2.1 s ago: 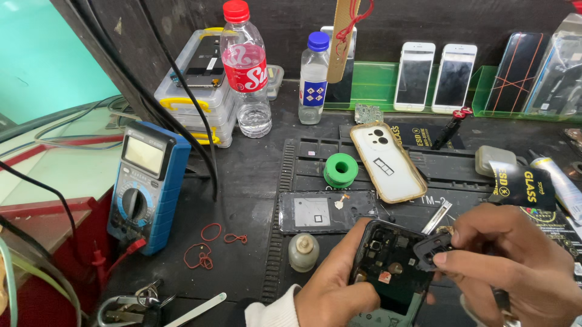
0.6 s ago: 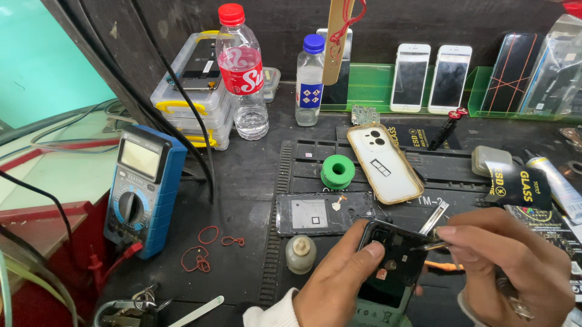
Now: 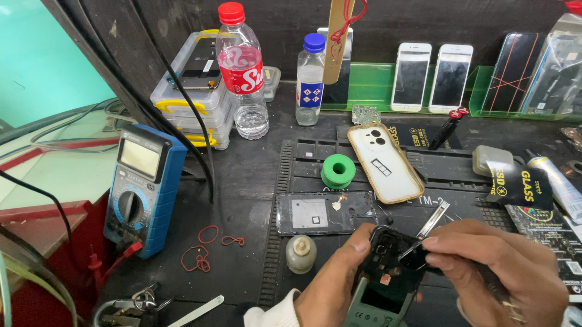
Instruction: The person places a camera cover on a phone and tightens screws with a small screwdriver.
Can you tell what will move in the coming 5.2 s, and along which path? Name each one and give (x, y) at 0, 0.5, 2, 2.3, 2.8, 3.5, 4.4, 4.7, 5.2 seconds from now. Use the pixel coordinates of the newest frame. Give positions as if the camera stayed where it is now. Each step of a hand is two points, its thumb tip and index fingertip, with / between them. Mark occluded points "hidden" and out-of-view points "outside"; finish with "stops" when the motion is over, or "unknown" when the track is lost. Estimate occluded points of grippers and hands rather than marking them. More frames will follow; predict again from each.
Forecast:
opened black smartphone: (385, 286) (386, 290) (393, 292) (399, 300) (401, 300) (403, 305) (403, 304) (403, 304) (387, 282)
black camera cover: (395, 253) (395, 260) (402, 262) (404, 268) (411, 275) (412, 281) (406, 277) (406, 277) (393, 249)
small gray screwdriver: (473, 268) (459, 284) (448, 256) (444, 257) (456, 256) (450, 254) (447, 249) (447, 249) (439, 206)
left hand: (365, 236)/(403, 240) (371, 239)/(401, 257) (395, 282)/(405, 256) (400, 284)/(404, 259) (395, 277)/(416, 258) (396, 275)/(411, 273) (407, 293)/(418, 264) (406, 293)/(419, 261) (388, 255)/(404, 227)
right hand: (429, 251)/(429, 242) (412, 258)/(406, 252) (419, 248)/(404, 230) (405, 258)/(393, 239) (421, 252)/(395, 249) (414, 252)/(415, 270) (416, 256)/(406, 261) (413, 257)/(405, 263) (442, 222)/(418, 179)

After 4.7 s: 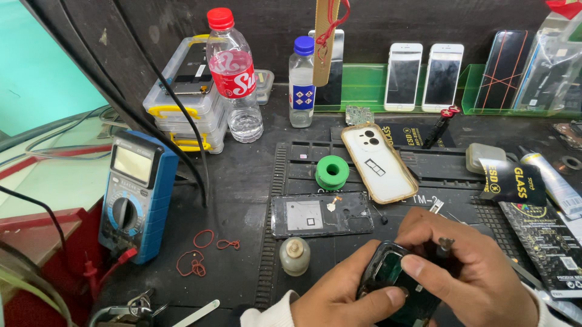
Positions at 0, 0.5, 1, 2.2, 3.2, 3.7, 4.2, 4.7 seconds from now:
opened black smartphone: (398, 304) (383, 282) (376, 275) stops
black camera cover: (401, 277) (387, 249) (378, 240) (379, 240) (378, 240) stops
small gray screwdriver: (441, 248) (433, 204) (434, 235) (427, 233) (434, 236) (443, 243) (438, 243) (438, 243)
left hand: (401, 293)/(415, 261) (382, 255)/(398, 227) (375, 246)/(383, 215) (377, 248)/(384, 219) (376, 249)/(384, 219) (374, 253)/(383, 226) stops
right hand: (407, 256)/(400, 263) (437, 221)/(412, 178) (423, 230)/(421, 215) (416, 231)/(406, 223) (431, 238)/(410, 224) (443, 246)/(408, 235) (426, 247)/(418, 233) (431, 252)/(424, 227)

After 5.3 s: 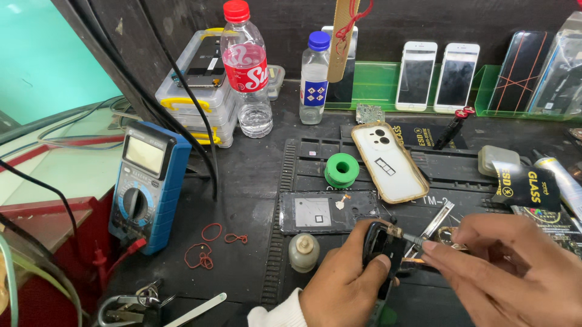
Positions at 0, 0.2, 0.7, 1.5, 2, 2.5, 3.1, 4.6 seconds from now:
small gray screwdriver: (450, 253) (452, 254) (452, 245) (455, 241) (452, 240) (451, 240) (442, 246) (448, 244)
right hand: (443, 256)/(432, 235) (448, 256)/(428, 235) (446, 246)/(437, 230) (456, 238)/(449, 230) (452, 239)/(455, 224) (447, 238)/(445, 217) (433, 252)/(435, 237) (437, 245)/(427, 237)

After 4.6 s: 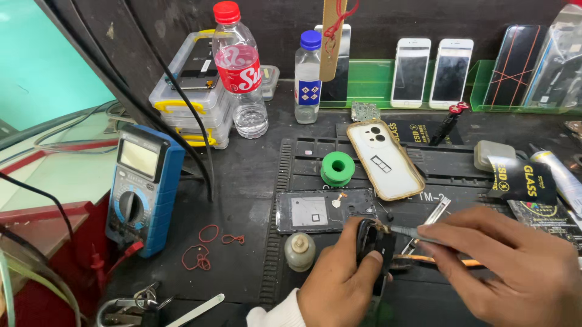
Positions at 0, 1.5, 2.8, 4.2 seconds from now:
opened black smartphone: (378, 272) (295, 240) (271, 194) (286, 193)
black camera cover: (376, 243) (289, 178) (261, 150) (279, 157)
small gray screwdriver: (441, 240) (495, 197) (450, 186) (484, 151)
small translucent squeeze bottle: (299, 252) hidden (415, 190) (430, 154)
left hand: (376, 251)/(379, 227) (269, 195)/(305, 168) (252, 158)/(299, 150) (275, 164)/(285, 167)
right hand: (430, 242)/(421, 233) (492, 201)/(496, 186) (406, 200)/(424, 172) (468, 152)/(456, 134)

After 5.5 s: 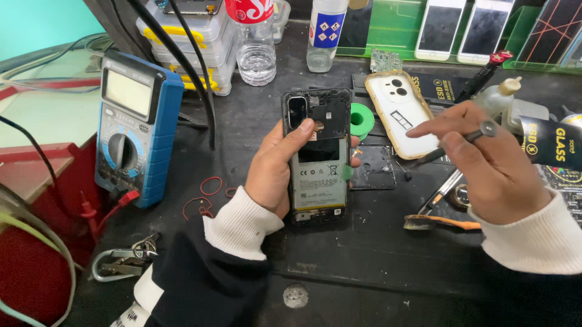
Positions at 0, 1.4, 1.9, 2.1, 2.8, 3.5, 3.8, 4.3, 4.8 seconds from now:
opened black smartphone: (318, 156) (318, 158) (319, 157) (318, 155) (319, 167) (363, 215) (363, 212) (361, 210) (360, 208)
black camera cover: (317, 113) (317, 115) (319, 114) (318, 114) (316, 128) (378, 183) (377, 180) (374, 178) (372, 175)
small gray screwdriver: (452, 146) (376, 203) (426, 153) (413, 163) (447, 135) (504, 131) (506, 131) (505, 133) (509, 133)
left hand: (311, 120)/(331, 118) (313, 122)/(330, 120) (313, 122)/(331, 119) (313, 121)/(330, 120) (319, 140)/(354, 128) (369, 198)/(401, 131) (370, 195)/(397, 125) (370, 191)/(396, 127) (367, 187)/(397, 130)
right hand: (448, 133)/(414, 135) (376, 215)/(380, 210) (417, 150)/(408, 156) (408, 152)/(416, 151) (451, 120)/(455, 124) (532, 114)/(528, 115) (524, 113)/(537, 114) (516, 117)/(536, 116) (522, 117)/(539, 118)

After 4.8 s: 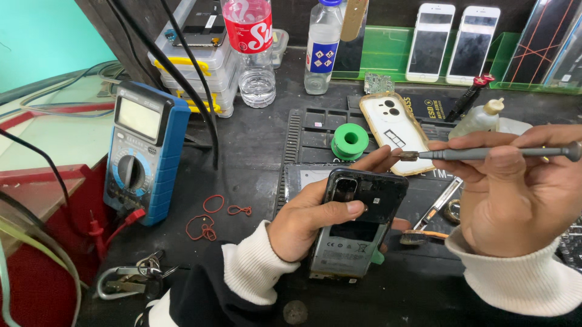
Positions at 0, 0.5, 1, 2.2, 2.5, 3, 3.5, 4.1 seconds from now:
opened black smartphone: (355, 225) (354, 225) (352, 225) (356, 231) (358, 231) (354, 236) (336, 242) (331, 241)
black camera cover: (366, 194) (365, 195) (362, 191) (370, 195) (371, 195) (369, 197) (358, 195) (353, 192)
small gray screwdriver: (491, 153) (490, 154) (496, 156) (479, 221) (483, 223) (478, 220) (443, 178) (435, 184)
left hand: (360, 206)/(388, 152) (360, 206)/(388, 153) (362, 201)/(370, 131) (377, 209)/(397, 151) (379, 209)/(398, 151) (371, 219)/(384, 147) (341, 199)/(353, 180) (336, 200)/(351, 175)
right hand: (501, 139)/(516, 139) (498, 140)/(505, 143) (504, 146)/(518, 139) (458, 230)/(442, 197) (455, 231)/(439, 198) (454, 216)/(487, 206) (446, 183)/(476, 163) (432, 188)/(444, 173)

